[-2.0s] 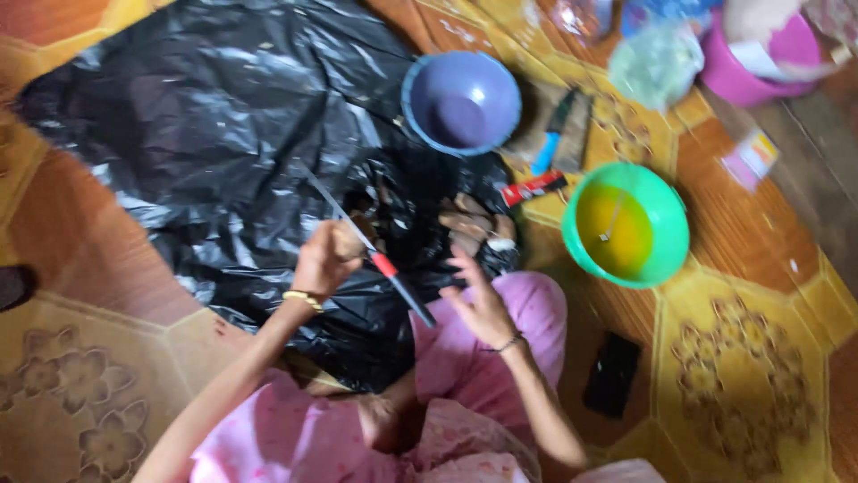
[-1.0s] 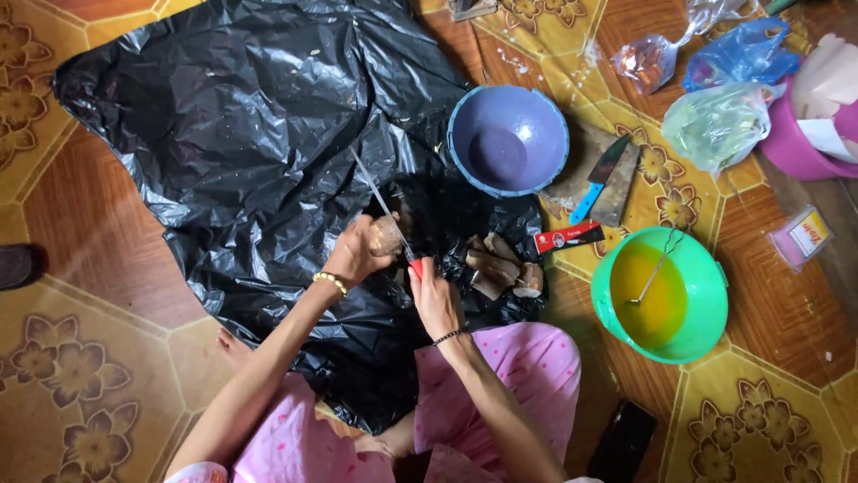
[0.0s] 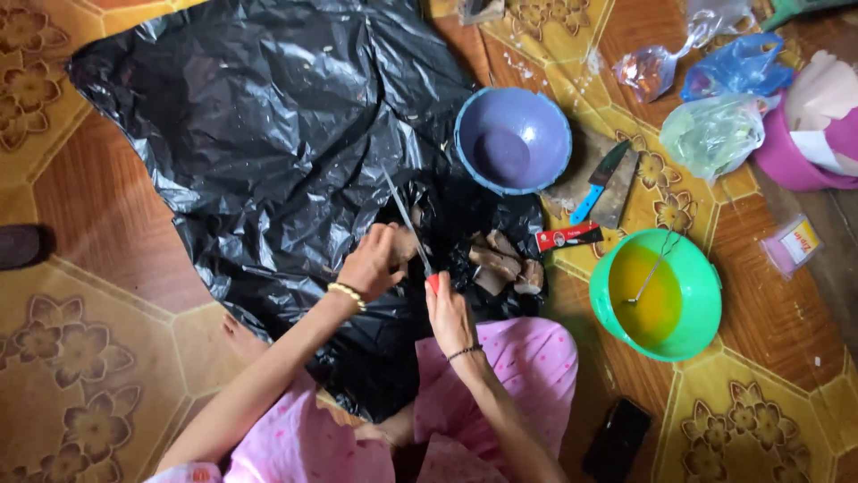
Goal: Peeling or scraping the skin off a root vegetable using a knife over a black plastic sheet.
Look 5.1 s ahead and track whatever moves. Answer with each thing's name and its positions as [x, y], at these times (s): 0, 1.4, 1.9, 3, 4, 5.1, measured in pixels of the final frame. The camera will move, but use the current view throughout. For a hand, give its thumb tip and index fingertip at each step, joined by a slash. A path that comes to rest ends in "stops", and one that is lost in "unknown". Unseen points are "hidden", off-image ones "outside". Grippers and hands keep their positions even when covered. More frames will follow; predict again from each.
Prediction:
left hand: [401, 277]/[393, 232] [411, 275]/[392, 251] [416, 284]/[398, 256] [403, 282]/[398, 251] [416, 283]/[395, 254] [408, 269]/[390, 242]

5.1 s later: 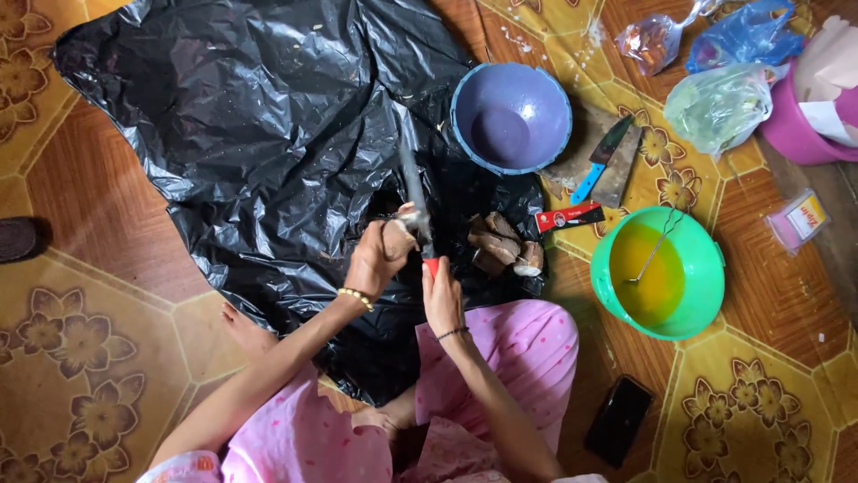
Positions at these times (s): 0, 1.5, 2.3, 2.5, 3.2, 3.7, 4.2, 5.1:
large knife with red and black handle: [422, 223] [425, 242] [422, 239] [425, 241] [418, 242] [425, 240] [416, 235] [411, 229]
left hand: [406, 254]/[387, 227] [390, 234]/[373, 223] [399, 252]/[389, 214] [399, 255]/[385, 224] [398, 261]/[388, 221] [404, 263]/[382, 231] stops
right hand: [424, 269]/[435, 262] [432, 292]/[440, 281] [428, 281]/[438, 269] [431, 283]/[441, 270] [426, 279]/[435, 269] [432, 283]/[444, 271] [424, 277]/[432, 270] [423, 275]/[432, 265]

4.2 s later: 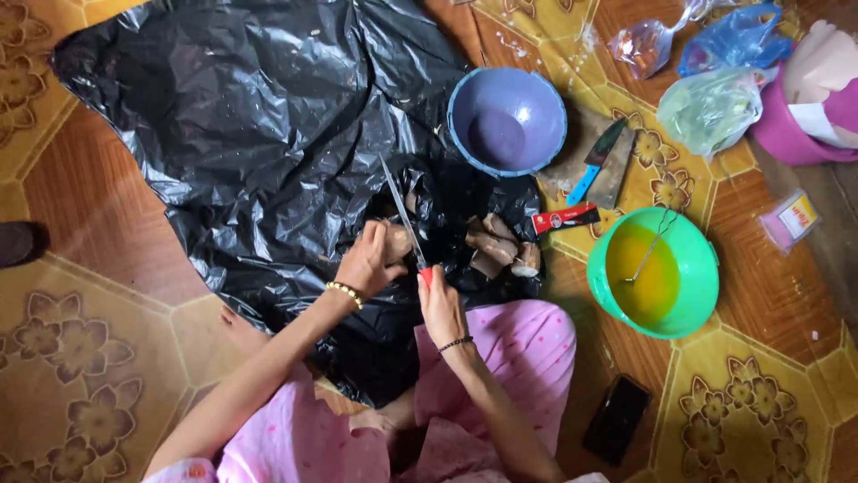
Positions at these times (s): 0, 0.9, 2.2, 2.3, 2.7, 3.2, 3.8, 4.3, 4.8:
left hand: [403, 271]/[387, 227] [404, 269]/[386, 236] [407, 259]/[376, 242] [400, 258]/[373, 235] [392, 264]/[374, 233] [394, 260]/[375, 229] [389, 246]/[372, 233] [385, 236]/[383, 233] [386, 237]/[365, 236]
right hand: [421, 278]/[429, 271] [420, 277]/[429, 267] [409, 267]/[417, 265] [410, 266]/[418, 265] [420, 279]/[430, 270] [407, 277]/[422, 269] [419, 288]/[429, 275] [419, 285]/[429, 273] [404, 272]/[411, 272]

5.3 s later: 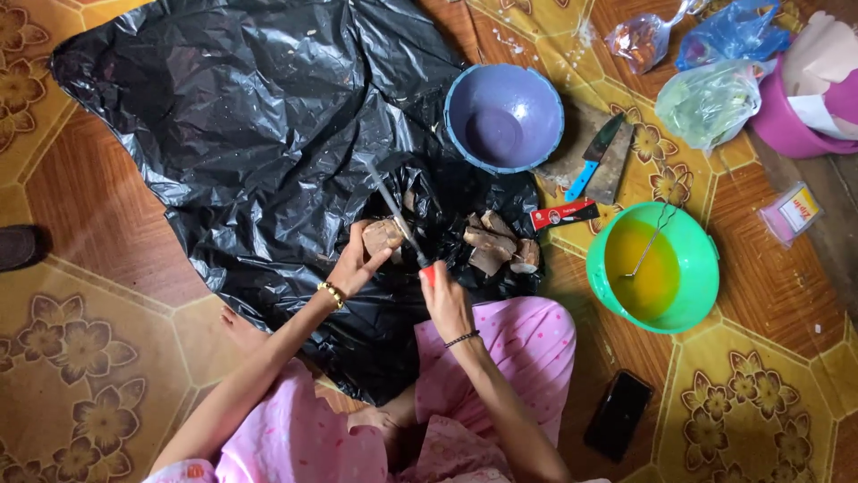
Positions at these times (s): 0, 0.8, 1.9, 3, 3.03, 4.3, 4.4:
large knife with red and black handle: [410, 239] [421, 236] [445, 245] [452, 248] [456, 247] [455, 264] [455, 264]
short cassava piece: [382, 237] [397, 242] [411, 255] [405, 245] [400, 237] [379, 235] [379, 237]
left hand: [393, 249]/[377, 221] [410, 265]/[383, 228] [427, 278]/[402, 232] [419, 269]/[392, 224] [417, 262]/[388, 219] [357, 217]/[387, 225] [359, 217]/[390, 226]
right hand: [420, 275]/[431, 266] [423, 277]/[426, 279] [444, 286]/[444, 294] [451, 289]/[450, 295] [454, 288]/[452, 293] [454, 304]/[449, 307] [454, 305]/[449, 307]

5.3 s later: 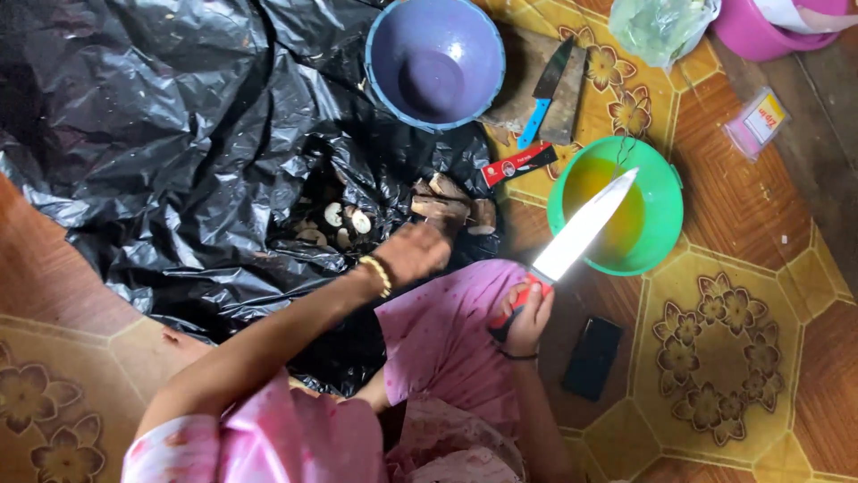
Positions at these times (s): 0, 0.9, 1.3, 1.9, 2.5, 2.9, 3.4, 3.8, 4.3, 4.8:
large knife with red and black handle: [563, 252] [554, 242] [551, 243] [396, 163] [440, 129] [481, 132] [472, 128] [461, 124] [462, 144] [376, 217]
long cassava root: hidden hidden hidden hidden [301, 226] [301, 226] [335, 210] [284, 344] [220, 372] [242, 335]
small black plastic bag: [362, 192] [358, 179] [360, 185] [353, 193] [344, 220] [375, 218] [379, 214] [387, 208] [364, 220] [356, 212]
left hand: [441, 261]/[442, 239] [315, 165]/[327, 135] [318, 161]/[336, 124] [316, 182]/[330, 141] [323, 224]/[310, 160] [353, 217]/[356, 194] [347, 208]/[349, 176] [319, 265]/[320, 220] [301, 281]/[295, 253] [313, 280]/[300, 222]
right hand: [539, 284]/[530, 276] [530, 274]/[518, 268] [529, 277]/[517, 273] [364, 223]/[391, 210] [415, 183]/[433, 171] [454, 185]/[473, 174] [451, 189]/[470, 171] [452, 186]/[469, 165] [448, 198]/[464, 188] [393, 264]/[402, 244]

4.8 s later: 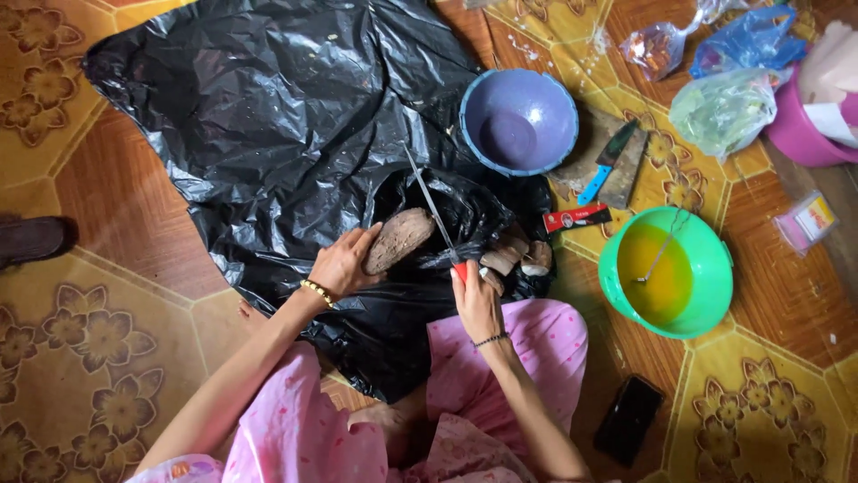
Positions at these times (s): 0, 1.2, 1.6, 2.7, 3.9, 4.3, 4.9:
large knife with red and black handle: [444, 232] [440, 226] [434, 226] [443, 227] [436, 232] [440, 222] [458, 215]
long cassava root: [389, 247] [387, 237] [395, 246] [399, 240] [391, 250] [399, 232] [401, 233]
left hand: [378, 279]/[379, 227] [388, 263]/[384, 228] [392, 270]/[386, 238] [389, 272]/[382, 231] [384, 281]/[372, 243] [365, 272]/[370, 224] [377, 283]/[380, 245]
right hand: [452, 275]/[462, 260] [449, 268]/[460, 257] [438, 268]/[456, 257] [446, 265]/[462, 255] [446, 262]/[460, 250] [444, 257]/[456, 248] [465, 260]/[479, 252]

